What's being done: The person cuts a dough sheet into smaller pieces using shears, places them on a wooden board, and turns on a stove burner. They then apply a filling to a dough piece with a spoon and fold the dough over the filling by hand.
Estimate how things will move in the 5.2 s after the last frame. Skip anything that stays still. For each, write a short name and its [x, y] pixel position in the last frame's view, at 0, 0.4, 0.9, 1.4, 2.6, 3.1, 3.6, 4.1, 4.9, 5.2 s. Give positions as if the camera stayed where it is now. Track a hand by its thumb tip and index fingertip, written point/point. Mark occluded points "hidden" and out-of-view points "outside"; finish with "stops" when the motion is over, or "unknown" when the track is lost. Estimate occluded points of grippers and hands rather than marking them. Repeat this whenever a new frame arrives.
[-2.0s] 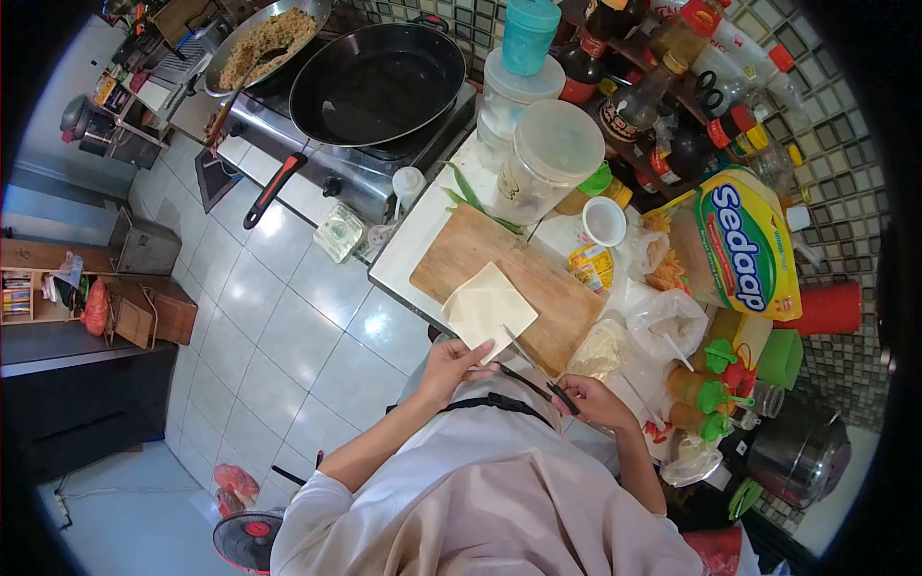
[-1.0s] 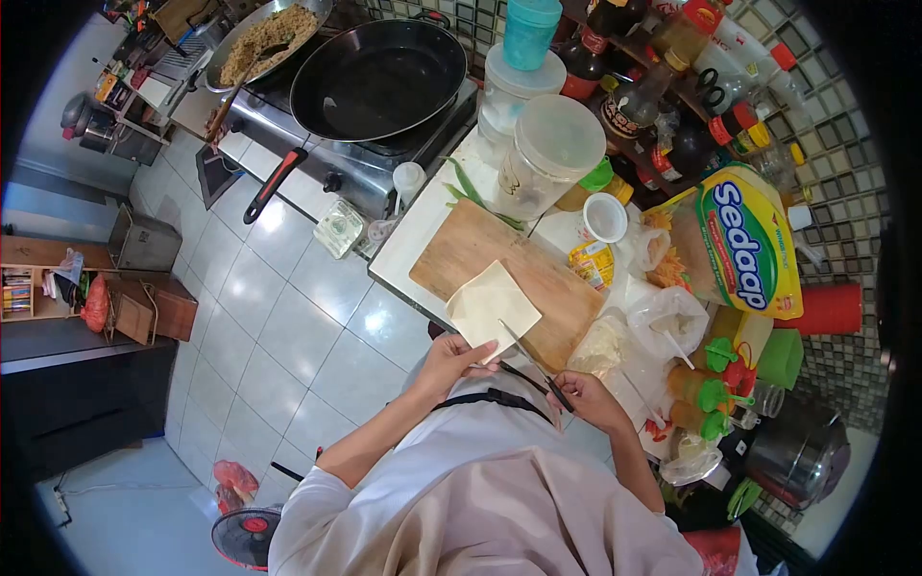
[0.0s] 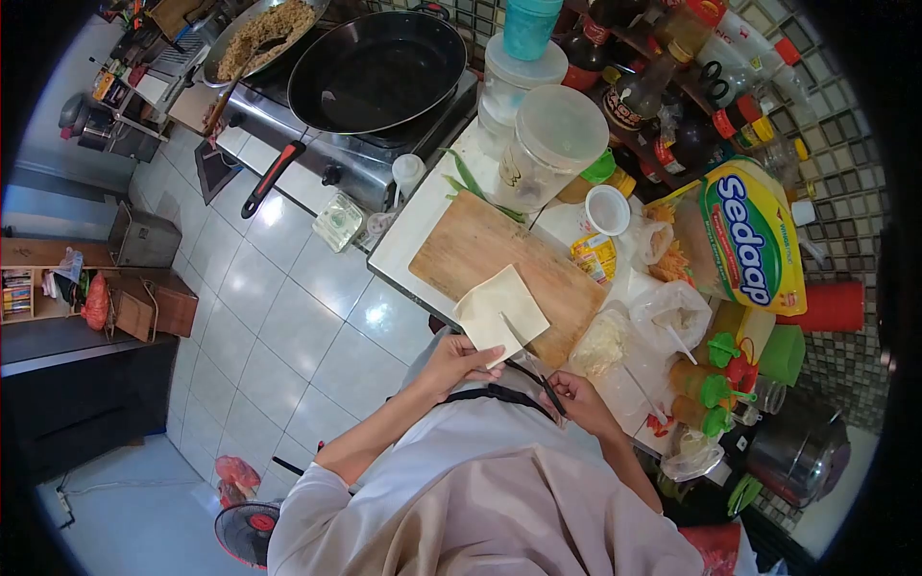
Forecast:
black-handled kitchen shears: [539, 370] [537, 372] [534, 372] [531, 370] [529, 366] [545, 363] [571, 338] [532, 320] [531, 343] [531, 362]
pale dough sheet: [500, 314] [501, 313] [502, 321] [503, 329] [496, 346] [479, 294] stops
left hand: [499, 348]/[503, 354] [498, 349]/[503, 354] [500, 357]/[504, 360] [503, 365]/[507, 368] [507, 373]/[509, 376] [481, 301]/[483, 333] [330, 207]/[327, 204] [328, 180]/[324, 184] [330, 172]/[330, 184] [327, 172]/[330, 179]
right hand: [541, 394]/[543, 395] [536, 396]/[542, 397] [532, 395]/[539, 395] [530, 395]/[536, 393] [525, 383]/[526, 383] [557, 383]/[551, 393] [589, 380]/[568, 369] [541, 362]/[517, 354] [538, 387]/[516, 375] [540, 410]/[515, 394]

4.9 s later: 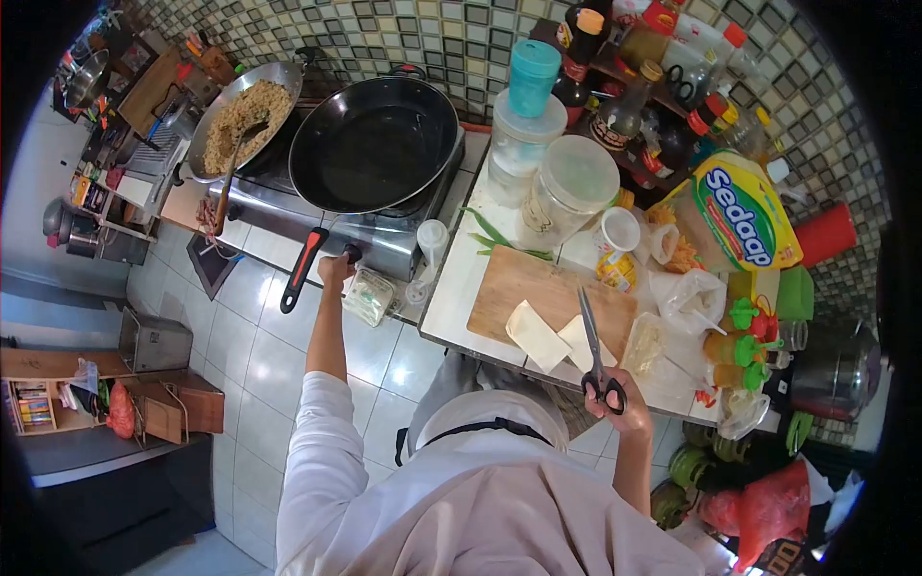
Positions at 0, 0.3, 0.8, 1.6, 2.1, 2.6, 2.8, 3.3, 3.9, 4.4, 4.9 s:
black-handled kitchen shears: [598, 363] [601, 378] [600, 377] [582, 312] stops
left hand: [348, 250]/[350, 262] [345, 250]/[348, 257] [342, 253]/[347, 259] [351, 256]/[344, 265] [321, 291]/[323, 298] [329, 369]/[325, 358] [350, 359]/[344, 336] [346, 372]/[342, 350] [311, 428]/[316, 409] [326, 404]/[329, 384] [325, 403]/[328, 383]
right hand: [620, 395]/[592, 393] [625, 413]/[593, 409] [622, 410]/[592, 405] [599, 329]/[606, 324] [445, 355]/[449, 352] [336, 268]/[348, 269] [337, 260]/[349, 265] [350, 256]/[349, 267] [361, 261]/[356, 270] [340, 254]/[354, 262] [351, 265]/[353, 253]

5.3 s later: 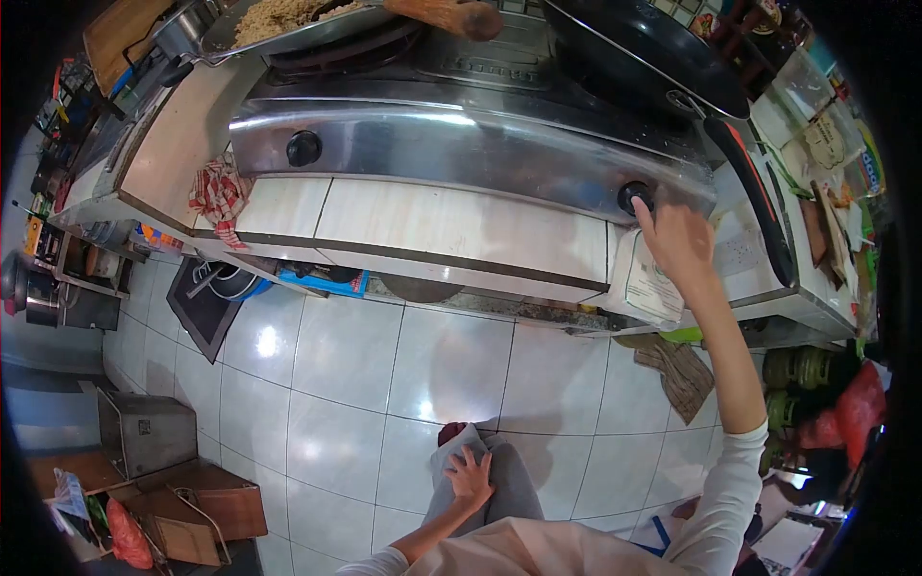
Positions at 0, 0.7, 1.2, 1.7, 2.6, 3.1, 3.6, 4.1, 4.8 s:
pale dough sheet: [839, 263] [839, 263] [839, 263] [839, 263] [832, 241] [826, 224] [840, 213] [823, 221] [811, 228]
left hand: [493, 485]/[487, 454] [492, 485]/[483, 460] [403, 446]/[392, 425] [778, 395]/[763, 379] [852, 227]/[845, 224] [848, 185]/[831, 180] [859, 173]/[843, 159] [830, 181]/[832, 158] [816, 187]/[821, 172]
right hand: [641, 208]/[664, 216] [649, 249]/[666, 263] [798, 366]/[781, 387] [880, 281]/[874, 293] [859, 232]/[857, 215] [873, 226]/[865, 206] [873, 231]/[857, 183] [867, 253]/[864, 237] [852, 277]/[855, 247]

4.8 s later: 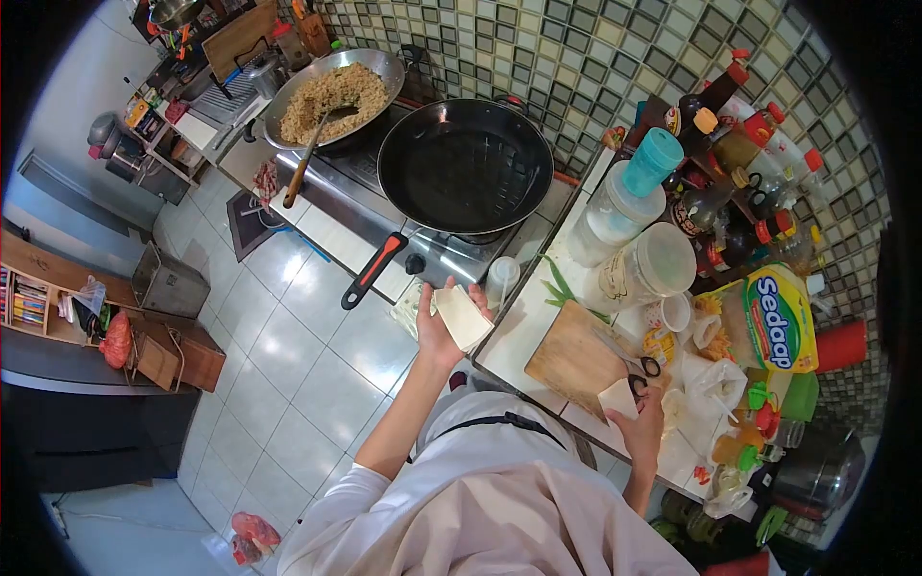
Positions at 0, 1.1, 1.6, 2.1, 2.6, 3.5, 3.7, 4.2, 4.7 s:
pale dough sheet: [461, 317] [502, 345] [505, 358] [502, 374] [511, 386] [526, 379] [534, 380] [563, 357] [582, 372]
left hand: [428, 284]/[451, 278] [470, 302]/[494, 292] [487, 309]/[524, 315] [484, 318]/[516, 310] [540, 388]/[553, 344] [547, 389]/[546, 396] [537, 403]/[535, 411] [535, 354]/[543, 366] [552, 376]/[546, 355]
right hand: [610, 415]/[644, 394] [511, 364]/[531, 307] [503, 403]/[498, 328] [503, 410]/[500, 326] [536, 364]/[520, 349] [551, 359]/[543, 344] [561, 365]/[557, 352] [596, 352]/[587, 344] [613, 372]/[616, 354]

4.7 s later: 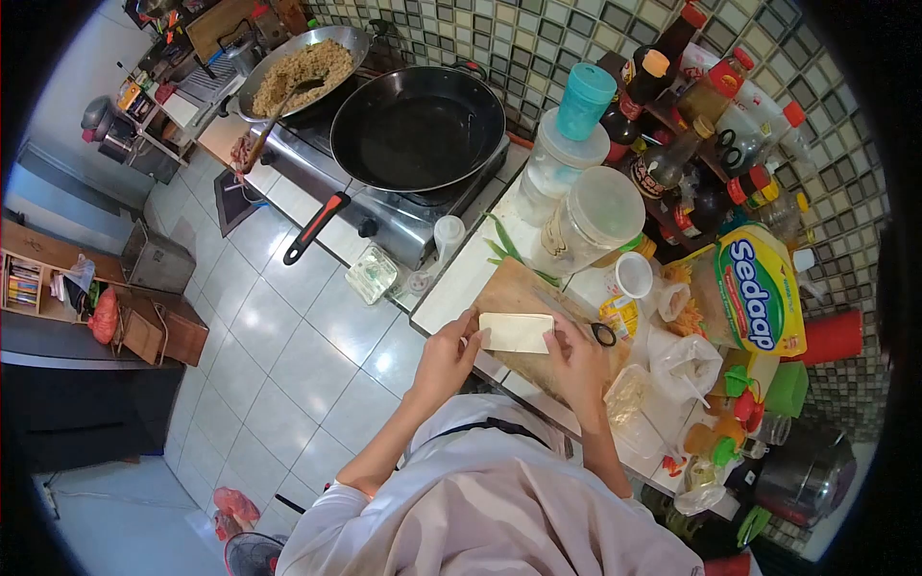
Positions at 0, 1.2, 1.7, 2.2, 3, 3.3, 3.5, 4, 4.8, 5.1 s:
left hand: [479, 334]/[475, 312] [492, 359]/[499, 307] [491, 352]/[498, 307] [496, 353]/[499, 309] [497, 350]/[495, 307] [495, 346]/[490, 309] [496, 346]/[490, 308] [490, 331]/[491, 309] [489, 306]/[498, 301] [486, 310]/[496, 309]
right hand: [552, 335]/[556, 315] [548, 355]/[547, 311] [544, 356]/[544, 315] [542, 357]/[540, 316] [535, 346]/[544, 311] [534, 346]/[544, 318] [534, 340]/[541, 319] [542, 333]/[542, 321] [542, 317]/[535, 312] [546, 315]/[537, 309]

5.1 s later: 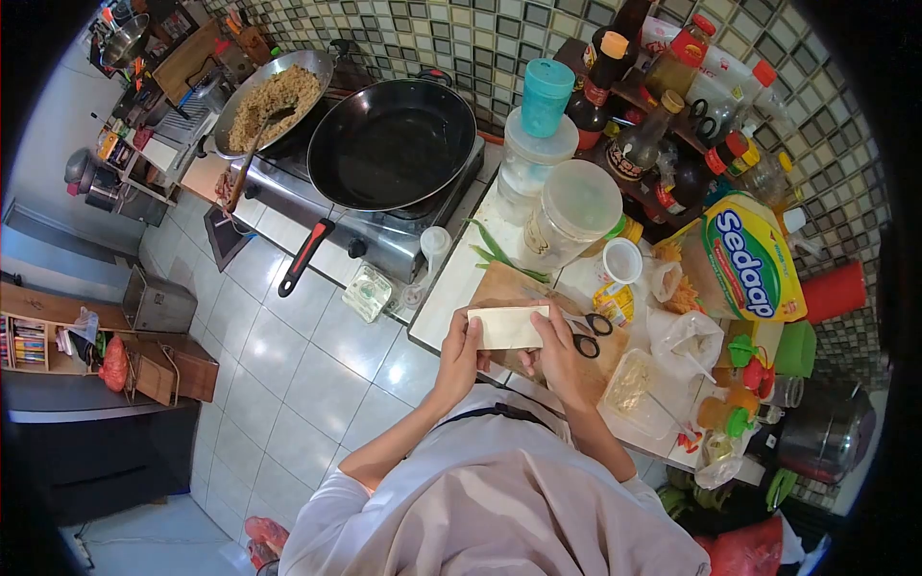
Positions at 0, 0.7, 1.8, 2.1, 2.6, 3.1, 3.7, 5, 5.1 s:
black-handled kitchen shears: [578, 328] [578, 328] [570, 344] [543, 383] [515, 386] [481, 380] stops
pale dough sheet: [509, 327] [510, 334] [468, 323] [476, 311] [471, 313] [471, 329] [471, 332] stops
left hand: [475, 318]/[486, 314] [480, 324]/[492, 332] [440, 322]/[451, 327] [450, 310]/[463, 315] [445, 313]/[457, 323] [444, 335]/[456, 338] [445, 339]/[456, 342] [450, 341]/[461, 350] [451, 342]/[461, 352]
right hand: [536, 314]/[526, 310] [544, 318]/[536, 317] [584, 378]/[582, 346] [560, 421]/[541, 389] [543, 414]/[512, 399] [503, 408]/[486, 388] [493, 405]/[486, 389] stops

